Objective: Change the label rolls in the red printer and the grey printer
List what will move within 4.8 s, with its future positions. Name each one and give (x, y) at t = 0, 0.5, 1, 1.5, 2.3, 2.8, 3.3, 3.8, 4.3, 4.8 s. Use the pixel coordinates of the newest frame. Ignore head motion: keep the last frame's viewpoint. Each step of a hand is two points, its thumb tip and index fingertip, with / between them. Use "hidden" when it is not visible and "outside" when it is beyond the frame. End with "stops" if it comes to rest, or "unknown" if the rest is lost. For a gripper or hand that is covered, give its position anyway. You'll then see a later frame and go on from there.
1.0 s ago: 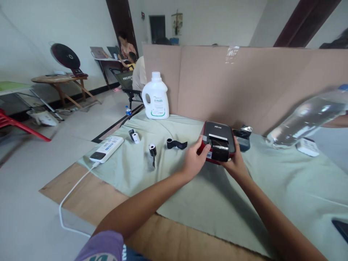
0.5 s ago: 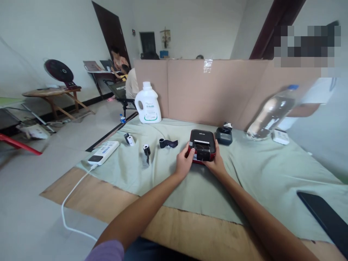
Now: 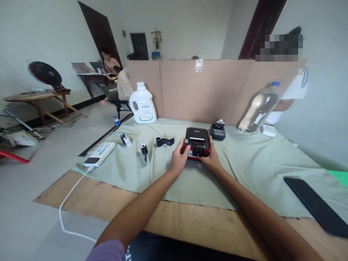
black label roll with long tail: (198, 149) (198, 149) (198, 149) (198, 149) (180, 123) (151, 143) stops
black label roll with short tail: (159, 141) (159, 141) (159, 141) (159, 141) (159, 141) (159, 141) (159, 140) (172, 128) (195, 134) (195, 131)
right hand: (197, 155)/(209, 135) (196, 155)/(207, 136) (198, 154)/(208, 134) (201, 136)/(197, 135) (177, 122)/(178, 118) (147, 143)/(148, 138) (157, 142)/(157, 139) (174, 123)/(177, 128) (198, 131)/(198, 133) (198, 133)/(195, 128)

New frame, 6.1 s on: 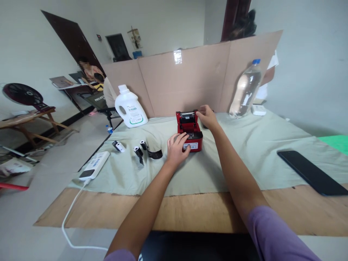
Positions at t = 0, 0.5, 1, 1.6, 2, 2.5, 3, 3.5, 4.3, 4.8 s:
red and black label printer: (190, 137) (190, 136) (189, 136) (190, 137) (190, 137) (144, 119) (137, 127) stops
small grey label printer: (209, 120) (209, 120) (209, 120) (209, 120) (209, 120) (209, 120) (209, 120) (209, 121) (197, 142) (196, 146)
left hand: (188, 146)/(189, 136) (189, 147)/(191, 136) (176, 138)/(175, 130) (177, 137)/(180, 133) (182, 136)/(182, 132) (136, 118)/(137, 118) (130, 126)/(131, 126) (163, 126)/(164, 120) (209, 177)/(212, 164) (212, 190)/(218, 191)
right hand: (196, 113)/(197, 109) (198, 128)/(196, 117) (198, 128)/(196, 121) (197, 129)/(196, 124) (197, 143)/(197, 129) (148, 129)/(152, 109) (143, 133)/(143, 120) (205, 124)/(221, 116) (194, 150)/(205, 135) (190, 155)/(205, 139)

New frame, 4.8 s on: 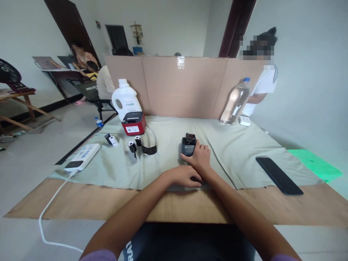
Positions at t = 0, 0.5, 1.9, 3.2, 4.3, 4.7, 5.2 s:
black label roll with white core: hidden hidden hidden (191, 142) (156, 122) (127, 132) (116, 135)
left hand: (200, 186)/(205, 188) (190, 156)/(181, 165) (183, 145)/(182, 144) (183, 137)/(186, 133) (159, 126)/(156, 119) (131, 134)/(128, 129) (116, 132)/(117, 130)
right hand: (182, 154)/(197, 141) (185, 154)/(197, 142) (182, 154)/(198, 138) (194, 151)/(190, 148) (203, 148)/(203, 143) stops

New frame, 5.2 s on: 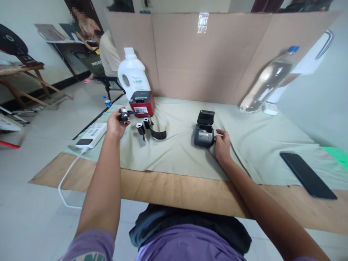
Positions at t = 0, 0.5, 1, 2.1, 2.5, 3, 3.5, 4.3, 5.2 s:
black label roll with white core: (123, 115) (123, 117) (122, 119) (185, 105) (192, 102) (200, 103) (203, 108) (207, 110) (207, 111)
right hand: (217, 136)/(217, 131) (217, 136)/(217, 131) (216, 136)/(216, 131) (189, 118)/(189, 120) (192, 112)/(197, 119) (197, 114)/(200, 117) (201, 118)/(202, 117) (204, 115)/(205, 117) (203, 116)/(205, 107)

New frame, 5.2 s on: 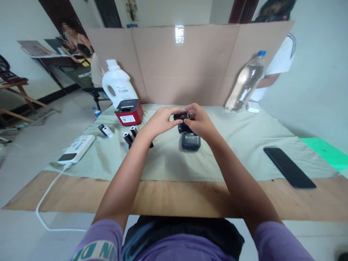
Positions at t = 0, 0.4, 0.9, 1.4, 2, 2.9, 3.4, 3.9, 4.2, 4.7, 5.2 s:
black label roll with long tail: (133, 131) (133, 131) (133, 131) (133, 131) (133, 131) (135, 132) (167, 134) (190, 127) (191, 129) (192, 131) (190, 132)
black label roll with white core: (182, 116) (181, 117) (139, 109) (109, 133) (113, 137) (115, 140) stops
left hand: (182, 121)/(186, 114) (181, 122)/(185, 115) (146, 116)/(138, 110) (120, 132)/(109, 132) (122, 134)/(113, 134) (137, 133)/(140, 129) (170, 137)/(169, 124) (189, 143)/(181, 133) (190, 145)/(183, 136) (193, 149)/(187, 138) (193, 149)/(188, 138)
right hand: (183, 120)/(185, 112) (184, 120)/(186, 110) (175, 122)/(178, 111) (160, 147)/(159, 137) (162, 147)/(161, 139) (162, 146)/(161, 139) (171, 133)/(167, 129) (192, 124)/(190, 123) (195, 126)/(192, 124) stops

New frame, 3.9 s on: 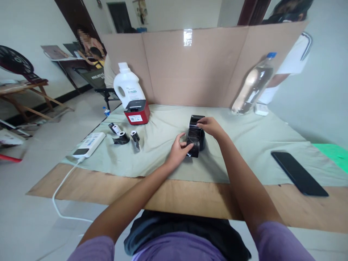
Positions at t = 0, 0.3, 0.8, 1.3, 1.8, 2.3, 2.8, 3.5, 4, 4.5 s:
small grey label printer: (195, 140) (195, 140) (196, 141) (194, 141) (194, 141) (195, 141) (194, 142) (195, 140) (213, 123) (236, 121)
black label roll with long tail: (196, 128) (196, 130) (197, 132) (195, 133) (195, 134) (195, 135) hidden hidden hidden hidden
left hand: (194, 143)/(186, 134) (195, 146)/(188, 136) (198, 149)/(192, 139) (198, 150)/(193, 139) (198, 150)/(194, 139) (198, 150)/(196, 142) (197, 151)/(197, 149) (185, 143)/(184, 133) (210, 133)/(206, 116) (233, 130)/(230, 114)
right hand: (198, 125)/(196, 124) (200, 127)/(197, 125) (201, 127)/(198, 126) (199, 127)/(196, 128) (198, 129)/(195, 128) (199, 125)/(200, 121) (198, 132)/(198, 131) (198, 132)/(200, 128) (221, 112)/(215, 118) (245, 114)/(241, 116)

